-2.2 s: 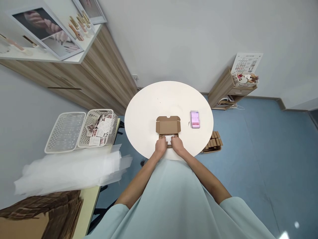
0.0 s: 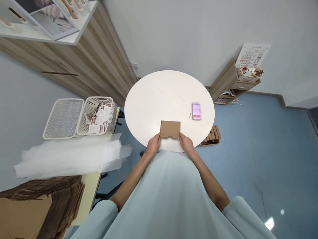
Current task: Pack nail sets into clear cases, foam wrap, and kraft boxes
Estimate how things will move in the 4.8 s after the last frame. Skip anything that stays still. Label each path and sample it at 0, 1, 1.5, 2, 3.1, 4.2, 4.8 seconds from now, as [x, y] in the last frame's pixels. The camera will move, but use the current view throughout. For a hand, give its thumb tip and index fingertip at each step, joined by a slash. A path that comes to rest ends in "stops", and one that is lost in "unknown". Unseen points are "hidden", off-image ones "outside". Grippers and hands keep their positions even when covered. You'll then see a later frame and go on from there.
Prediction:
small kraft mailer box: [170, 129] [170, 130] [170, 129] [171, 134] [171, 133] [173, 140] [191, 156]
left hand: [159, 138]/[162, 132] [160, 137]/[160, 132] [161, 134]/[160, 129] [162, 132]/[161, 131] [163, 133]/[162, 130] [167, 144]/[165, 144] [185, 164]/[181, 159]
right hand: [182, 138]/[178, 134] [181, 138]/[178, 138] [179, 134]/[178, 131] [181, 131]/[181, 133] [180, 133]/[179, 129] [185, 143]/[183, 142] [205, 163]/[203, 159]

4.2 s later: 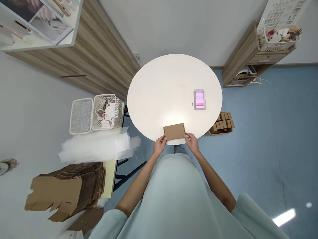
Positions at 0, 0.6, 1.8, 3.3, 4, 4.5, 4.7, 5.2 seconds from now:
small kraft mailer box: [174, 131] [192, 149] [253, 134] [228, 133] [217, 132] hidden hidden hidden
left hand: [167, 136]/[166, 135] [184, 156]/[182, 150] [244, 136]/[239, 136] [227, 134]/[223, 134] [215, 131]/[214, 132] [217, 132]/[216, 132] [224, 130]/[223, 130] [243, 128]/[238, 129]
right hand: [184, 136]/[184, 134] [204, 156]/[205, 151] [268, 139]/[265, 139] [234, 133]/[235, 135] [218, 130]/[219, 132] unknown

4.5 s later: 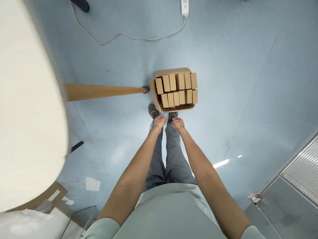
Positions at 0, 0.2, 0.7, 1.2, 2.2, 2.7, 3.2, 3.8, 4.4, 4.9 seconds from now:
left hand: [165, 117]/[165, 116] [167, 124]/[166, 125] [166, 185]/[160, 175] unknown

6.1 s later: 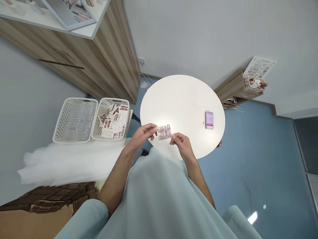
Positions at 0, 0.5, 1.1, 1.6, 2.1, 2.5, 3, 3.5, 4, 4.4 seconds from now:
card of pink press-on nails: [164, 132] [160, 133] [161, 136] [161, 140] [160, 145] [161, 143] [160, 142] [163, 143] [169, 143] [171, 140]
left hand: [159, 128]/[160, 130] [159, 130]/[161, 124] [157, 132]/[156, 131] [156, 136]/[160, 130] [160, 141]/[162, 132] [159, 141]/[159, 132] [156, 138]/[155, 132] [160, 140]/[159, 132] [165, 144]/[163, 143] [166, 141]/[164, 141]
right hand: [172, 135]/[171, 140] [169, 138]/[168, 141] [170, 140]/[170, 143] [169, 144]/[169, 148] [166, 148]/[166, 149] [165, 149]/[163, 151] [167, 145]/[168, 148] [171, 142]/[171, 141] [176, 139]/[175, 142] [178, 138]/[176, 140]

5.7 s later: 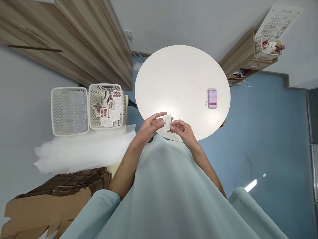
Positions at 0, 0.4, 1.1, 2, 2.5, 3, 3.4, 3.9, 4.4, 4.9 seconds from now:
card of pink press-on nails: [167, 123] [164, 122] [156, 124] stops
clear hinged plastic case: hidden hidden hidden hidden hidden hidden hidden [61, 126] [147, 123] [175, 124]
left hand: [166, 121]/[168, 114] [168, 124]/[162, 115] [151, 127]/[151, 121] [115, 126]/[118, 120] [78, 128]/[68, 121] [85, 121]/[66, 117] [84, 121]/[62, 116] [74, 122]/[37, 120] [140, 127]/[132, 111] [176, 129]/[164, 110]
right hand: [170, 127]/[170, 126] [165, 128]/[168, 130] [160, 125]/[162, 127] [145, 124]/[148, 126] [110, 128]/[115, 130] [113, 132]/[116, 133] [114, 133]/[117, 135] [121, 133]/[124, 135] [152, 122]/[153, 118] [181, 128]/[179, 124]

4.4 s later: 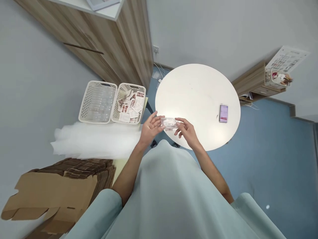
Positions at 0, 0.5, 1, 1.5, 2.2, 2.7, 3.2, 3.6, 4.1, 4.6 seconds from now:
card of pink press-on nails: [168, 129] [168, 129] [168, 129] [168, 129] [168, 129] [168, 129] [170, 127] [170, 127] [175, 128] [186, 128]
clear hinged plastic case: [169, 122] [192, 128] [193, 133] [191, 135] [194, 131] [187, 131] [156, 131] [149, 132] [159, 129] [180, 127]
left hand: [165, 124]/[157, 110] [194, 132]/[184, 114] [194, 135]/[187, 122] [191, 138]/[186, 125] [190, 137]/[185, 122] [184, 135]/[181, 125] [155, 134]/[152, 127] [146, 136]/[143, 129] [155, 133]/[154, 125] [178, 131]/[176, 122]
right hand: [177, 122]/[174, 119] [198, 133]/[195, 129] [196, 141]/[193, 132] [198, 142]/[192, 135] [201, 129]/[194, 130] [192, 126]/[188, 131] [171, 127]/[171, 124] [171, 130]/[171, 125] [179, 128]/[178, 126] [193, 129]/[192, 125]

